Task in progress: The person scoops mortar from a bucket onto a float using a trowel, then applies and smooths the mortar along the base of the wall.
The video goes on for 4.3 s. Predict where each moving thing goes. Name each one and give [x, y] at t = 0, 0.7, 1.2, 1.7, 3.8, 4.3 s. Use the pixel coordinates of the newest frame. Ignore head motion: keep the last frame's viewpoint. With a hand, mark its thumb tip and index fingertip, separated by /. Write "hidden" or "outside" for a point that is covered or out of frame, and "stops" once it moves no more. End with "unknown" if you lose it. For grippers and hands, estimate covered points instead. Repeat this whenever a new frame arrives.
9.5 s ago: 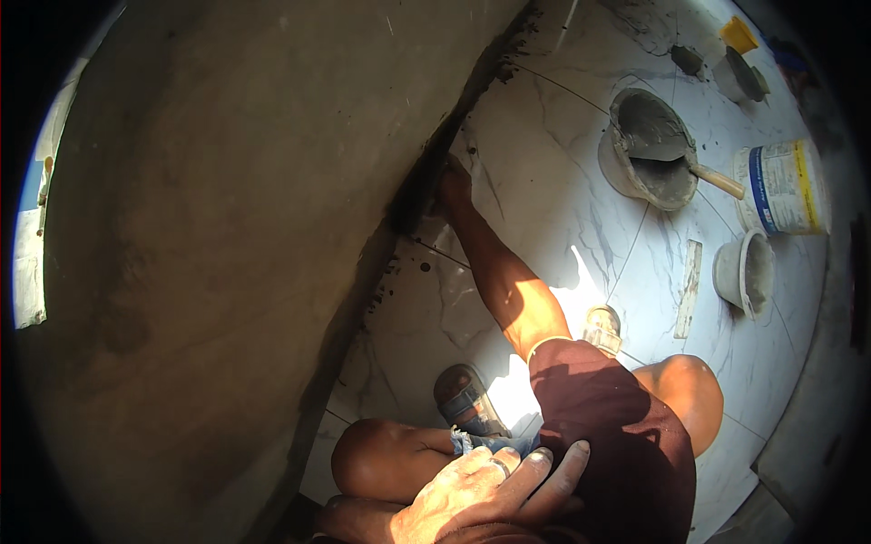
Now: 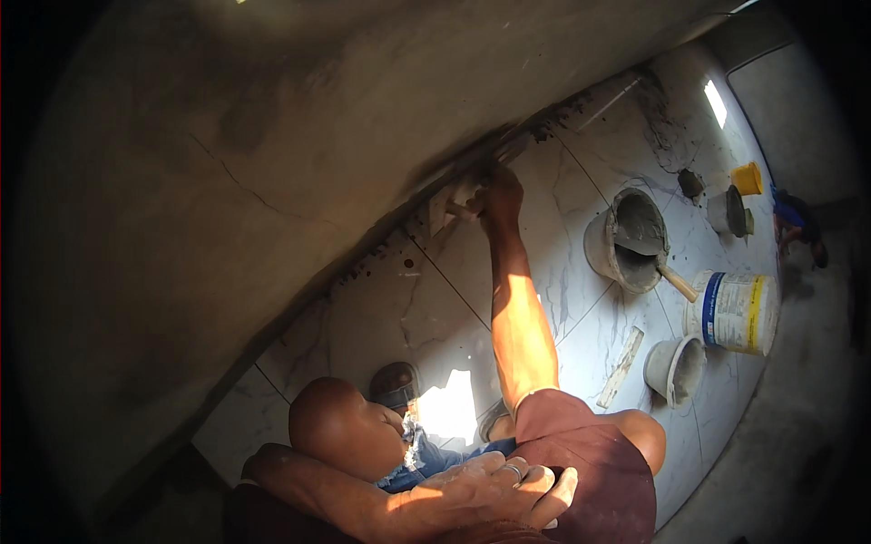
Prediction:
long rectangular plastering float: [470, 177] [415, 224] [461, 191] [410, 249] [500, 254] [586, 256]
right hand: [475, 180]/[472, 178] [436, 205]/[430, 211] [482, 180]/[477, 185] [428, 230]/[420, 230] [513, 240]/[504, 241] [608, 246]/[580, 236]

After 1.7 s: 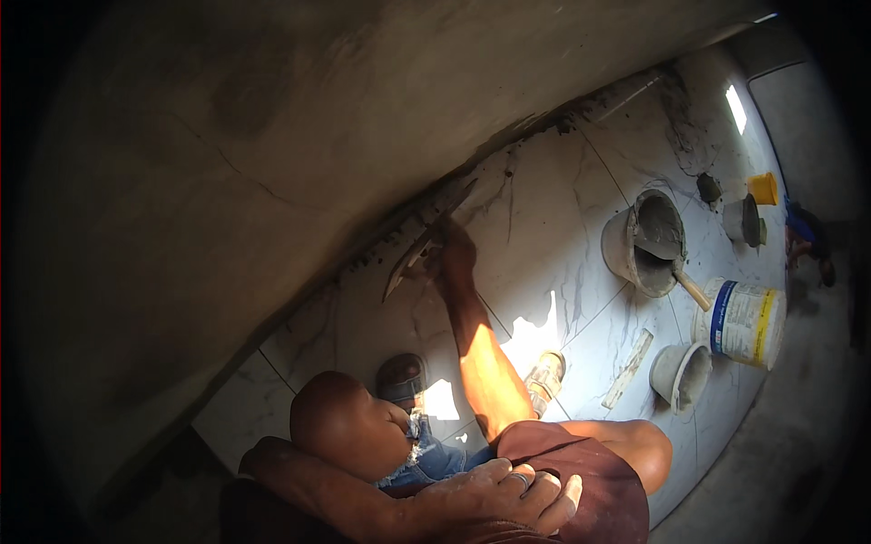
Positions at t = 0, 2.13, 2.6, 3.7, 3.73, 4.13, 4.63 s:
long rectangular plastering float: [425, 237] [517, 247] [607, 257] [577, 266] stops
left hand: [546, 530]/[575, 487] [530, 504]/[553, 459] [517, 407]/[507, 381] [571, 284]/[567, 284] [570, 283]/[566, 282] [575, 285]/[562, 268] [571, 287]/[557, 268]
right hand: [445, 218]/[436, 218] [532, 233]/[522, 234] [630, 248]/[603, 236] [690, 285]/[692, 269] [690, 288]/[690, 274] [669, 278]/[669, 274] [684, 290]/[680, 290]

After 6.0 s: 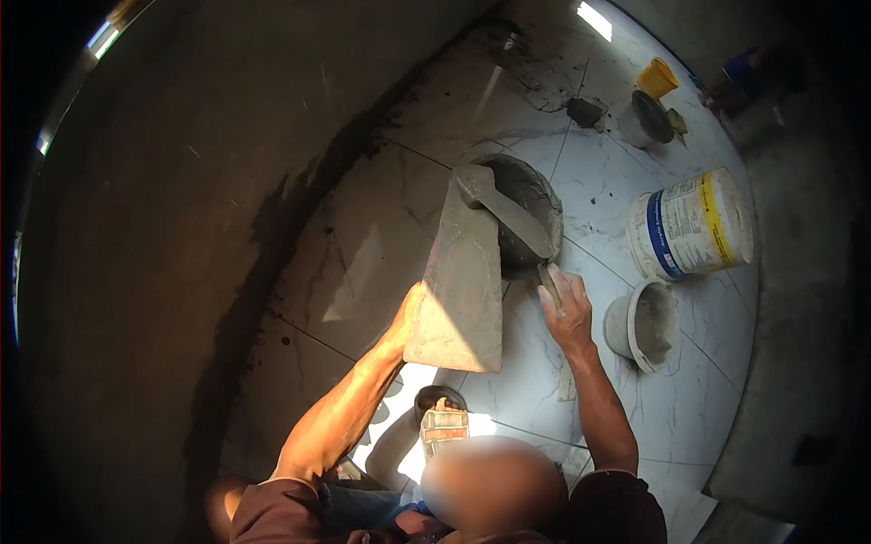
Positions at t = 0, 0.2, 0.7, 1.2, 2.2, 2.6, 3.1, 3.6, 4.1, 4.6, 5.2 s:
long rectangular plastering float: [463, 275] [452, 280] [436, 285] [455, 298] [281, 336] [261, 318] [276, 334] [264, 317] [270, 288] [274, 339] [275, 325]
left hand: [453, 304]/[456, 303] [448, 311]/[452, 309] [438, 307]/[444, 305] [448, 317]/[455, 313] [296, 543]/[290, 527] outside outside outside outside outside outside
right hand: [543, 293]/[550, 267] [541, 294]/[548, 274] [562, 261]/[556, 238] [517, 279]/[514, 259] [280, 342]/[272, 322] [260, 328]/[251, 309] [270, 338]/[267, 312] [260, 341]/[258, 319] [271, 316]/[262, 281] [273, 346]/[266, 331] [271, 334]/[264, 318]

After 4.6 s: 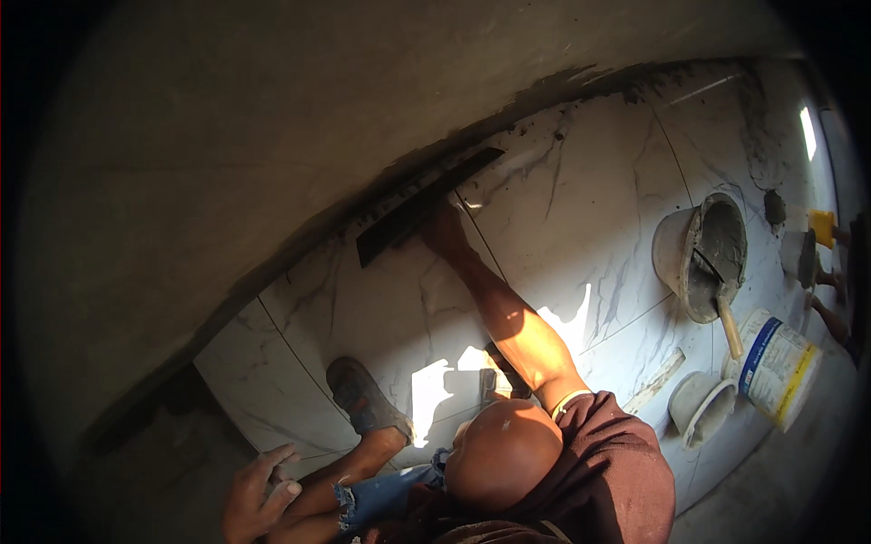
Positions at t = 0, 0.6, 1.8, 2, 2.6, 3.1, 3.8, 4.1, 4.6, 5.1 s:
long rectangular plastering float: [423, 203] [440, 191] [429, 193] [430, 187] [462, 171] [449, 181] [449, 181] [445, 155] [430, 159] [453, 159]
right hand: [417, 209]/[418, 189] [429, 198]/[430, 176] [419, 201]/[417, 182] [421, 186]/[429, 165] [451, 175]/[459, 147] [441, 188]/[442, 168] [443, 181]/[451, 161] [432, 175]/[445, 153] [415, 182]/[423, 162] [447, 167]/[456, 146]

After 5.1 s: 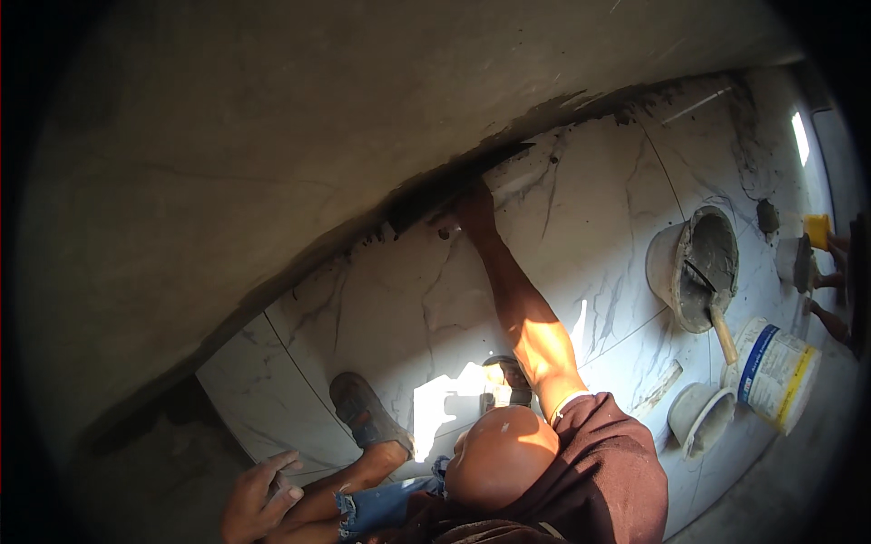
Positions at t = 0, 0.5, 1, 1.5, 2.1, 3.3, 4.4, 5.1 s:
long rectangular plastering float: [453, 182] [419, 229] [412, 227] [396, 202] [474, 155] [462, 144] [475, 164] [483, 155]
right hand: [448, 190]/[456, 170] [414, 232]/[416, 215] [400, 234]/[407, 213] [399, 231]/[400, 211] [466, 170]/[479, 156] [469, 167]/[477, 150] [492, 166]/[486, 157] [499, 161]/[491, 152]

